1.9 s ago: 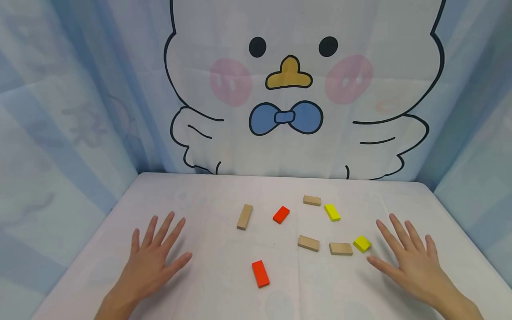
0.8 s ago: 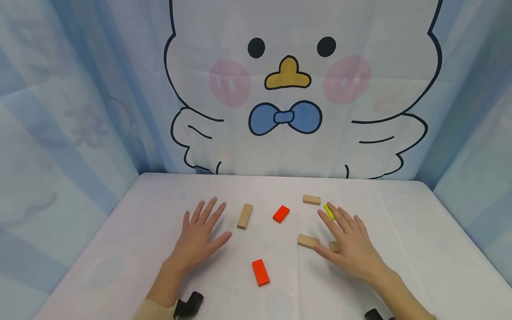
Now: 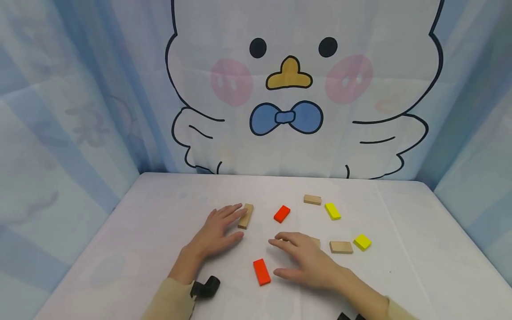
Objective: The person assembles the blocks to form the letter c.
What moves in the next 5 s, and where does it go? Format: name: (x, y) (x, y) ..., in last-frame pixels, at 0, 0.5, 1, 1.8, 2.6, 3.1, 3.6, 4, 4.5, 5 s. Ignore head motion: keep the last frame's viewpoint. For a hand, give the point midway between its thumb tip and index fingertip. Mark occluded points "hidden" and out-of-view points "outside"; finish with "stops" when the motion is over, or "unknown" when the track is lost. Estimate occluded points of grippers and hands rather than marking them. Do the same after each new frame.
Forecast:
long plain wooden block: (246, 216) (246, 216) (246, 217) (257, 219) (259, 219) stops
red rectangular block: (262, 272) (262, 272) (262, 275) (268, 258) (270, 251) (270, 244) stops
left hand: (247, 221) (249, 217) (250, 215) (260, 217) stops
right hand: (273, 255) (261, 274) (260, 275) (266, 260) (271, 252) (273, 246) (271, 248) stops

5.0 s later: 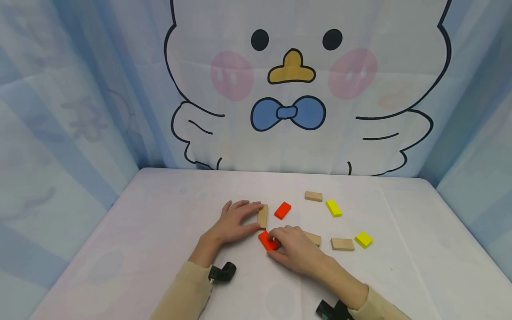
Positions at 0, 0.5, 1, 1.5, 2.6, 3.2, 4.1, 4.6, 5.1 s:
plain wooden block: (314, 238) (314, 238) (314, 238) (314, 238) (314, 238) (310, 239) (295, 252) (291, 259) (290, 257)
right hand: (269, 246) (269, 247) (269, 247) (273, 242) (307, 236) (312, 240) (297, 251) (292, 258) (291, 257)

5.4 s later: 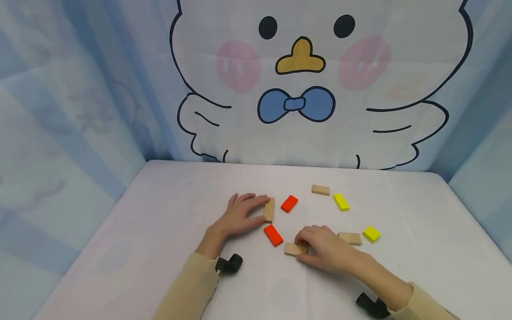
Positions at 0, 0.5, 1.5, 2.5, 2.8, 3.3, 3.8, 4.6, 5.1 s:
plain wooden block: (350, 238) (350, 238) (350, 238) (350, 238) (350, 238) (350, 238) (348, 237) (324, 241) (318, 247)
right hand: (297, 250) (297, 251) (296, 250) (311, 239) (326, 234) (339, 238) (345, 238) (324, 241) (319, 248)

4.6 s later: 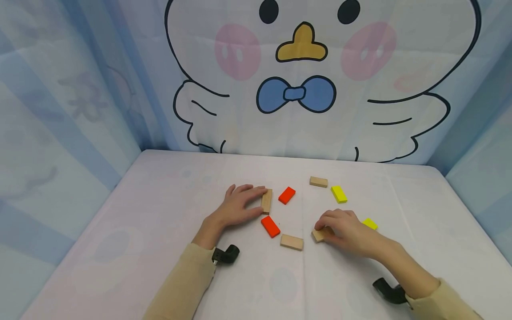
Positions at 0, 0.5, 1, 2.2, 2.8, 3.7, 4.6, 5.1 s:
yellow square block: (370, 224) (370, 224) (370, 224) (370, 224) (369, 226) (339, 225) (329, 225) (328, 225)
right hand: (321, 233) (316, 240) (315, 241) (362, 224) (364, 226) (335, 224) (327, 226) (327, 227)

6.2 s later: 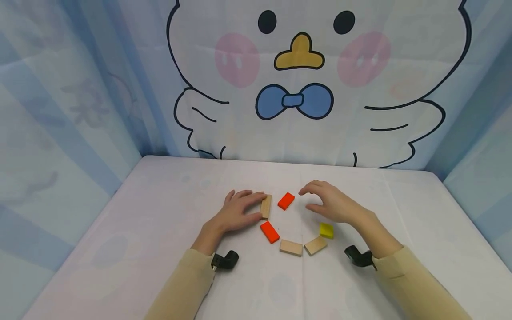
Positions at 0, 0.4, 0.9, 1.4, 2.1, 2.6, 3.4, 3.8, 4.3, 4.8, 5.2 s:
red rectangular block: (286, 201) (286, 201) (286, 201) (284, 200) (282, 192) (278, 188) stops
right hand: (304, 201) (290, 200) (286, 200) (285, 199) (282, 192) (279, 188) stops

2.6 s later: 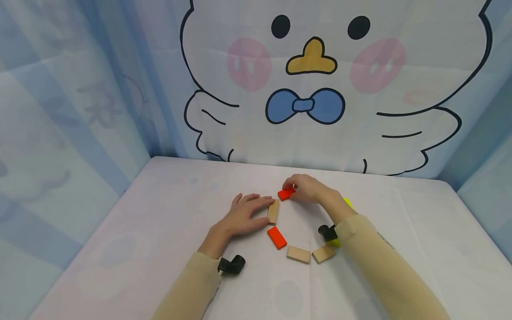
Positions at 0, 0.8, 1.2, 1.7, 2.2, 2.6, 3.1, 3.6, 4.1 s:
right hand: (287, 193) (285, 193) (285, 194) (284, 193) (283, 193) (284, 193) (285, 190) (304, 185) (320, 190)

